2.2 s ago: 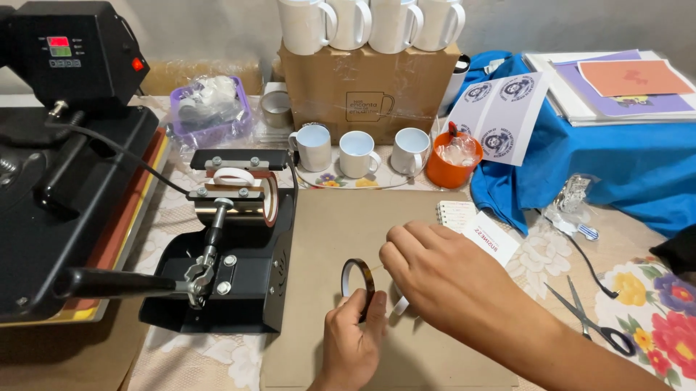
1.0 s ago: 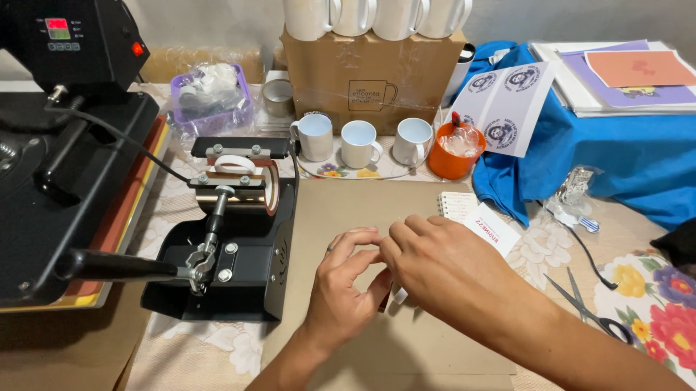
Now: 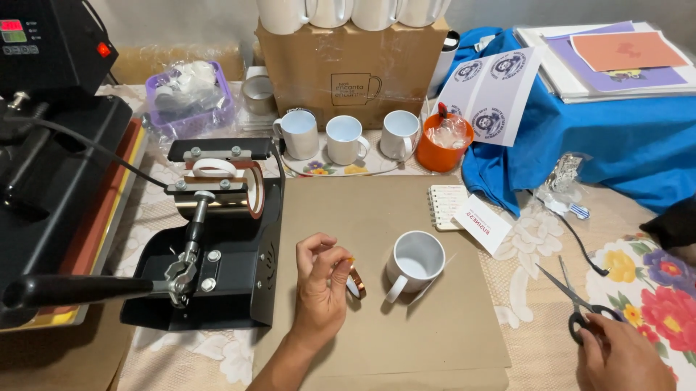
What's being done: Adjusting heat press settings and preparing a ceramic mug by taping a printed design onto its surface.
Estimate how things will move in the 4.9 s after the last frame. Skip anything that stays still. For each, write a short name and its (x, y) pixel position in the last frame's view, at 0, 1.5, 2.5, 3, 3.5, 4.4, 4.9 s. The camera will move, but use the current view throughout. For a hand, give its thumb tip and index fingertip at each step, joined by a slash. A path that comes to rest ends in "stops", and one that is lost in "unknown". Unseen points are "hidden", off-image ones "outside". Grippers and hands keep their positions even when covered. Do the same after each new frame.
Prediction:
roll of amber heat tape: (355, 283) (370, 276) (380, 284) (380, 283) (383, 285) (348, 224) (337, 204)
black-handled scissors: (577, 303) (619, 338) (433, 308) (437, 306) (441, 310) (564, 336) (553, 338)
strip of yellow tape: hidden (375, 270) (393, 278) (396, 277) (399, 281) (370, 238) (386, 198)
left hand: (345, 263)/(351, 259) (376, 289)/(381, 260) (389, 305)/(398, 267) (390, 307)/(399, 269) (395, 310)/(405, 273) (348, 268)/(375, 237) (357, 221)/(388, 193)
right hand: (578, 331)/(591, 319) (626, 380)/(640, 339) (456, 337)/(442, 300) (457, 333)/(450, 307) (448, 345)/(453, 313) (555, 366)/(567, 342) (545, 365)/(561, 347)

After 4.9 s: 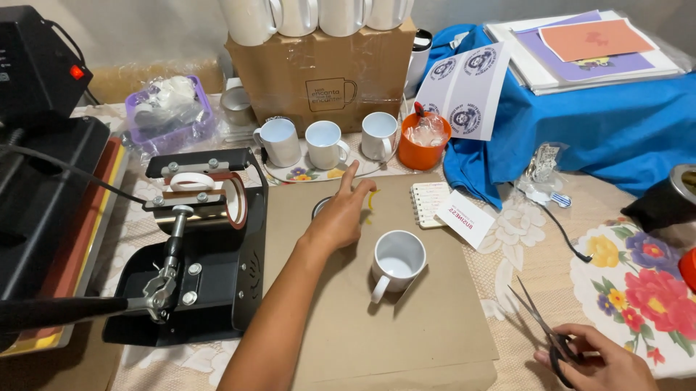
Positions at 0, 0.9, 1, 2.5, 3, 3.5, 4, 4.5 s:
black-handled scissors: (546, 329) (563, 308) (560, 309) stops
white ceramic mug: (397, 262) (397, 262) (397, 262) (395, 264) (395, 263) (396, 280) stops
strip of yellow tape: (371, 200) (364, 261) (371, 282) hidden (430, 300) (445, 305) (441, 291) (439, 293)
left hand: (343, 225)/(372, 195) (338, 277)/(363, 253) (342, 298)/(370, 274) (398, 318)/(373, 289) (395, 294)/(378, 293) (386, 295)/(373, 297) (383, 289)/(372, 294) (390, 284)/(369, 293)
right hand: (539, 356)/(554, 337) (554, 329)/(584, 342) (558, 336)/(569, 337) (430, 332)/(433, 298) (402, 296)/(421, 266) (413, 310)/(424, 272) (414, 316)/(421, 268) (416, 314)/(408, 269)

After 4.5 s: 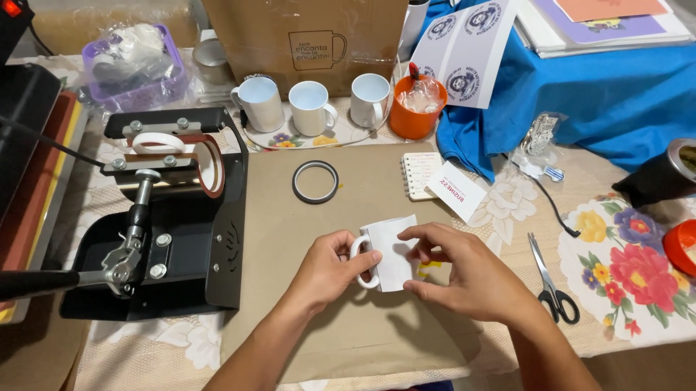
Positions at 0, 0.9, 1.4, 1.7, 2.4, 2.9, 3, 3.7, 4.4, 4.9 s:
white ceramic mug: (385, 253) (393, 257) (396, 257) (397, 258) (395, 256) (395, 253) (394, 250) (391, 239) stops
white printed transfer paper: (395, 253) (402, 259) (402, 260) (404, 261) (403, 257) (402, 254) (400, 251) (398, 237) stops
strip of yellow tape: (431, 264) (401, 281) (399, 276) (399, 275) (396, 268) (392, 254) (392, 251) (391, 237) (397, 245) (398, 246)
left hand: (379, 254)/(357, 264) (386, 260)/(364, 268) (388, 263)/(372, 271) (387, 263)/(377, 269) (385, 262)/(380, 269) (379, 256)/(378, 255) (378, 252)/(376, 252) (373, 244)/(353, 208) (388, 259)/(383, 233) (393, 261)/(383, 236)
right hand: (406, 285)/(398, 239) (412, 280)/(410, 258) (407, 282)/(421, 270) (405, 282)/(421, 268) (401, 275)/(414, 264) (405, 268)/(408, 251) (406, 266)/(409, 249) (407, 258)/(402, 228) (411, 263)/(412, 234) (408, 258)/(406, 229)

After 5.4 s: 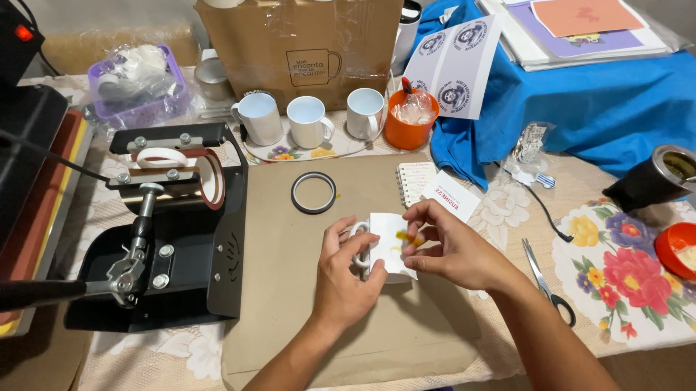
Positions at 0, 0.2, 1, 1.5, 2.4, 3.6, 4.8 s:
strip of yellow tape: (409, 237) (411, 232) (411, 236) (406, 245) (391, 247) (394, 252) (382, 246)
left hand: (378, 261)/(377, 241) (379, 265)/(374, 251) (385, 276)/(380, 246) (385, 277)/(381, 247) (393, 272)/(390, 248) (390, 270)/(389, 248) (390, 270)/(369, 231)
right hand: (407, 263)/(405, 225) (409, 260)/(410, 214) (401, 277)/(404, 210) (402, 272)/(400, 214) (399, 244)/(398, 223) (396, 252)/(395, 225) (405, 253)/(389, 251)

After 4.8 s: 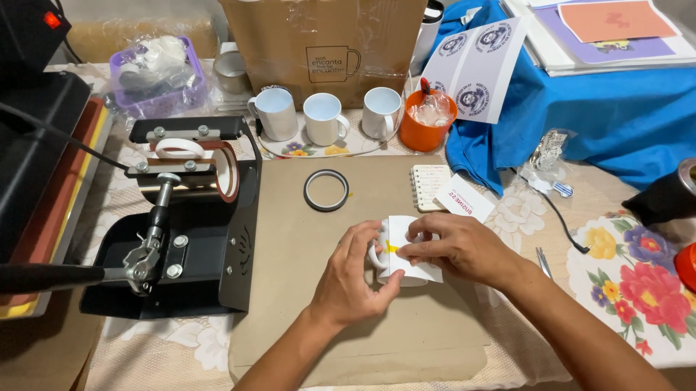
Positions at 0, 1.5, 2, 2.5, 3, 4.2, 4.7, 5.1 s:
white ceramic mug: (401, 251) (399, 252) (401, 254) (403, 235) (393, 251) (352, 221) stops
white printed transfer paper: (412, 249) (410, 250) (413, 250) (421, 253) (410, 283) hidden hidden hidden
strip of yellow tape: (393, 249) (399, 253) (388, 253) (392, 253) (381, 273) hidden hidden hidden
left hand: (400, 273)/(380, 232) (387, 253)/(371, 226) (369, 238)/(369, 233) (372, 246)/(368, 229) (362, 265)/(361, 249) outside outside outside
right hand: (415, 257)/(399, 254) (416, 262)/(408, 243) (433, 291)/(438, 264) (412, 290)/(465, 239) (406, 287)/(453, 232) unknown

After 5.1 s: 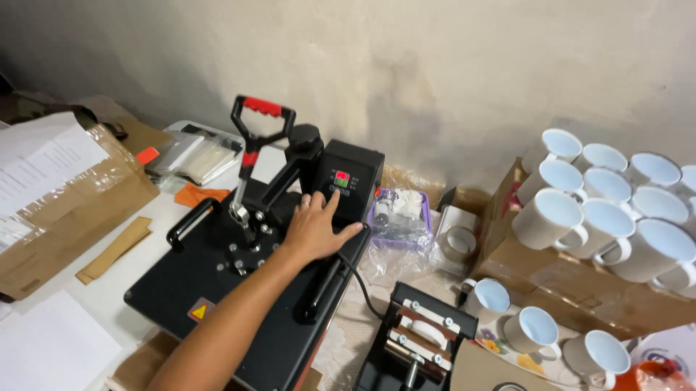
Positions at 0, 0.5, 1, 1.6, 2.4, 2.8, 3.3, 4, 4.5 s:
left hand: (361, 227)/(335, 192) (352, 224)/(338, 192) (341, 231)/(339, 198) (317, 242)/(328, 214) (276, 92)/(271, 62) (311, 121)/(290, 132) stops

